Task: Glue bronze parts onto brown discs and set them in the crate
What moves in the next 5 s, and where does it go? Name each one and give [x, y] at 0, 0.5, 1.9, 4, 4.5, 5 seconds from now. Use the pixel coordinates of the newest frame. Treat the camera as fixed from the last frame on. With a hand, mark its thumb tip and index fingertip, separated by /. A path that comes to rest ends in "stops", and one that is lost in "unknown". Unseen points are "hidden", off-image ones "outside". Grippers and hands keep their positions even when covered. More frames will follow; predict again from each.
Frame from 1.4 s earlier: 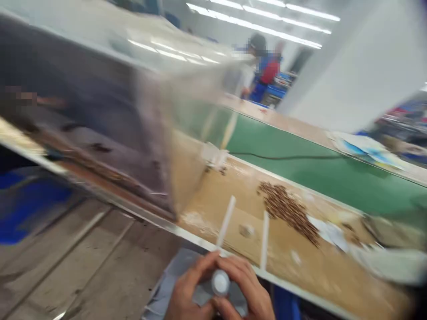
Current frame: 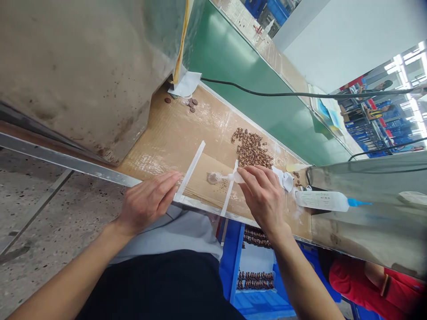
small white glue bottle: [238, 178] [237, 177] [239, 177] hidden hidden [299, 191]
right hand: [246, 180]/[238, 170] [248, 181]/[237, 170] [243, 183]/[240, 172] [282, 175]/[285, 177] [293, 183]/[290, 185] [240, 185]/[235, 185]

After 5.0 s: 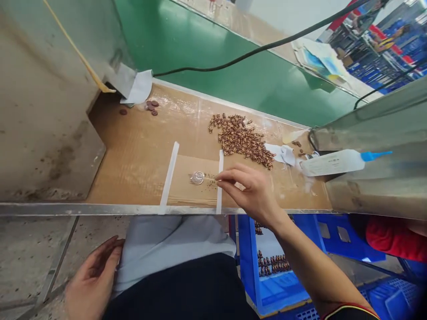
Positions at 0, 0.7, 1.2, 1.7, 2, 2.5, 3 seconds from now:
thin applicator stick: [211, 179] [204, 174] stops
left hand: [120, 248]/[122, 238] [119, 251]/[112, 245] [120, 251]/[113, 246] stops
right hand: [220, 181]/[215, 183] [213, 172]/[210, 176] [212, 173]/[209, 177] [215, 172]/[211, 176] stops

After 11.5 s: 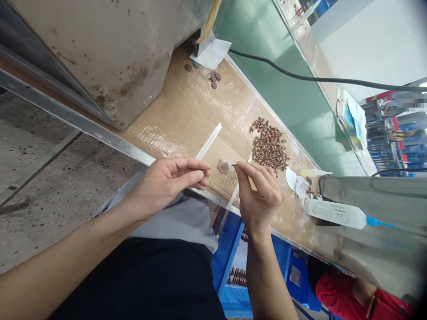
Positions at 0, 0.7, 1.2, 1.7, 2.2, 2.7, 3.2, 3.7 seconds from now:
small bronze part: [234, 165] [236, 167] [235, 170] [242, 183] [232, 181] [229, 182] [230, 187] [232, 189]
brown disc: hidden hidden hidden [213, 181] [217, 184] [218, 183] [222, 187] [227, 189]
left hand: [207, 173]/[210, 170] [207, 174]/[209, 170] [207, 174]/[209, 169] [213, 181]/[215, 176] [218, 181]/[215, 181] [220, 182]/[215, 180] [224, 184]/[217, 183] [230, 186]/[222, 186]
right hand: [242, 169]/[235, 165] [244, 171]/[240, 168] [243, 173]/[238, 170] [248, 186]/[252, 183] [236, 184]/[239, 180] [234, 184]/[237, 180] [234, 189]/[238, 188] [237, 193]/[244, 192]

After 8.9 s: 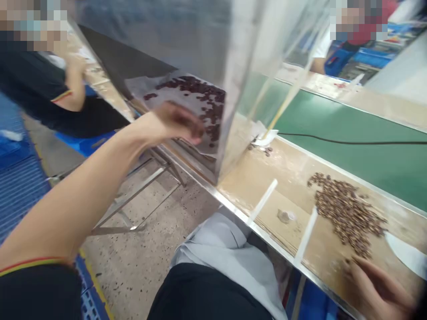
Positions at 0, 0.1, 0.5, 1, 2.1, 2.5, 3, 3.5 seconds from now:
small bronze part: hidden [341, 256] [333, 247] [309, 219] [293, 212] [297, 212] [306, 212] [293, 224]
brown disc: hidden hidden [256, 218] [262, 215] [260, 222] [262, 222] [272, 222] [279, 224]

